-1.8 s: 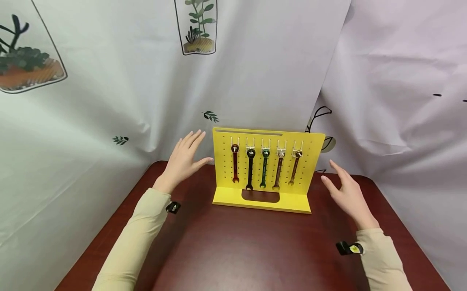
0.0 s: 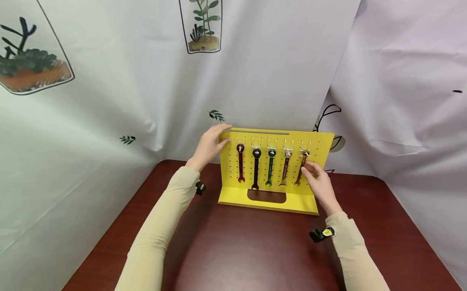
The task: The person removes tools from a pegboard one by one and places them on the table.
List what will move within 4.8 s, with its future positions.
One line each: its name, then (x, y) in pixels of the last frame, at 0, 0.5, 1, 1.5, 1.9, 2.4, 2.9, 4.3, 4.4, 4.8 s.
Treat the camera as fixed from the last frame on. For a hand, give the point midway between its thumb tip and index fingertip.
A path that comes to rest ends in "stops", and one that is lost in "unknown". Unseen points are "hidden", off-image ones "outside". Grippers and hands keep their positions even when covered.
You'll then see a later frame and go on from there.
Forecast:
gold wrench: (301, 168) (302, 170) (303, 171) (306, 171) (309, 172) (324, 175) (344, 195) (334, 221) stops
right hand: (303, 165) (303, 163) (303, 164) (305, 164) (307, 165) (324, 168) (343, 185) (330, 213) stops

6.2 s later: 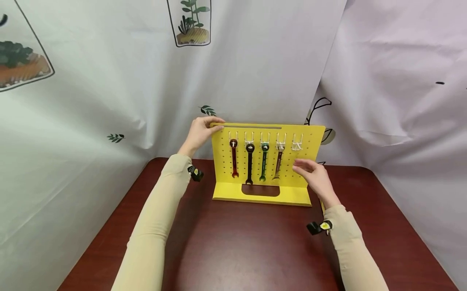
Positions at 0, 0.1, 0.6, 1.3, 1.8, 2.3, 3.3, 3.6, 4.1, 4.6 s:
silver wrench: (279, 162) (279, 162) (279, 163) (280, 168) (283, 168) (302, 166) (343, 182) (341, 193) (339, 206) (339, 212)
right hand: (292, 165) (289, 162) (276, 161) (278, 161) (282, 161) (301, 159) (342, 173) (340, 182) (337, 195) (337, 201)

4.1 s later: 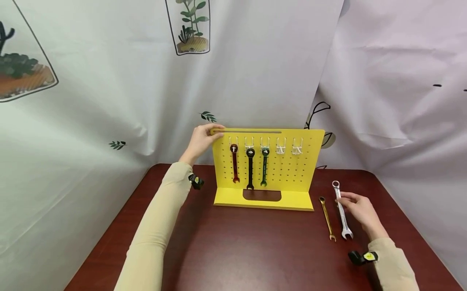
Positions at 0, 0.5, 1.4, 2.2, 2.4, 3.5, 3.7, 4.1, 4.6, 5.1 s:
silver wrench: (341, 210) (342, 216) (341, 221) (341, 223) (342, 223) hidden hidden (339, 222) stops
right hand: (339, 199) (339, 205) (337, 210) (339, 213) (339, 213) (303, 175) (293, 171) (274, 168) (263, 165) (262, 159)

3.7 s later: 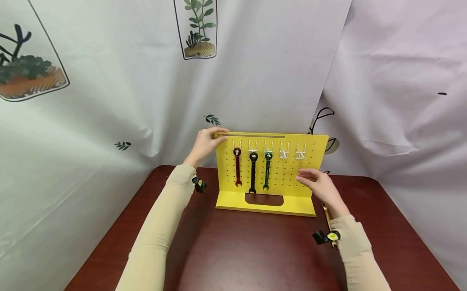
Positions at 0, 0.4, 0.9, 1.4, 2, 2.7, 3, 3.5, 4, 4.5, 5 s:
green wrench: (267, 171) (267, 171) (267, 171) (266, 172) (267, 172) (266, 173) (266, 173) (269, 174) (281, 175) (302, 180) (324, 184)
right hand: (296, 175) (277, 172) (266, 168) (265, 162) (265, 164) (263, 171) (263, 170) (266, 172) (279, 172) (300, 176) (323, 178)

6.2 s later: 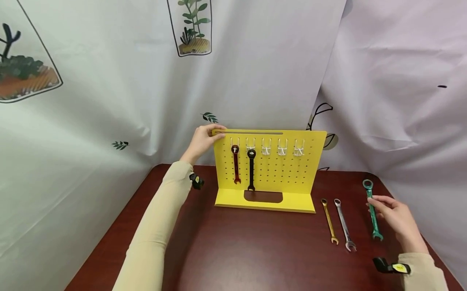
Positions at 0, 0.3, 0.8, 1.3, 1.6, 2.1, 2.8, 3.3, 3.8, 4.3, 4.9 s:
green wrench: (372, 210) (368, 220) (361, 225) (360, 228) stops
right hand: (366, 202) (365, 210) (359, 217) (358, 221) (359, 222) (358, 224) (357, 224) (359, 223) (346, 201) (309, 182) (268, 172)

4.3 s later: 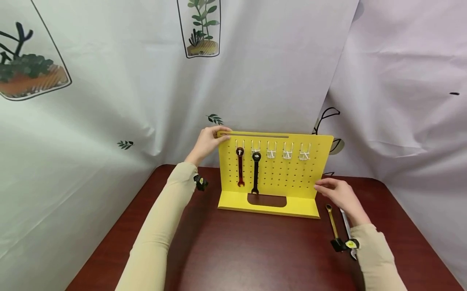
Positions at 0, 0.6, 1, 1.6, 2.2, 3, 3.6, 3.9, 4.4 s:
black wrench: (256, 173) (256, 173) (256, 173) (256, 173) (256, 174) (256, 173) (264, 170) (272, 166) (292, 161)
right hand: (315, 186) (273, 175) (259, 169) (254, 167) (253, 166) (253, 165) (261, 162) (272, 158) (293, 151)

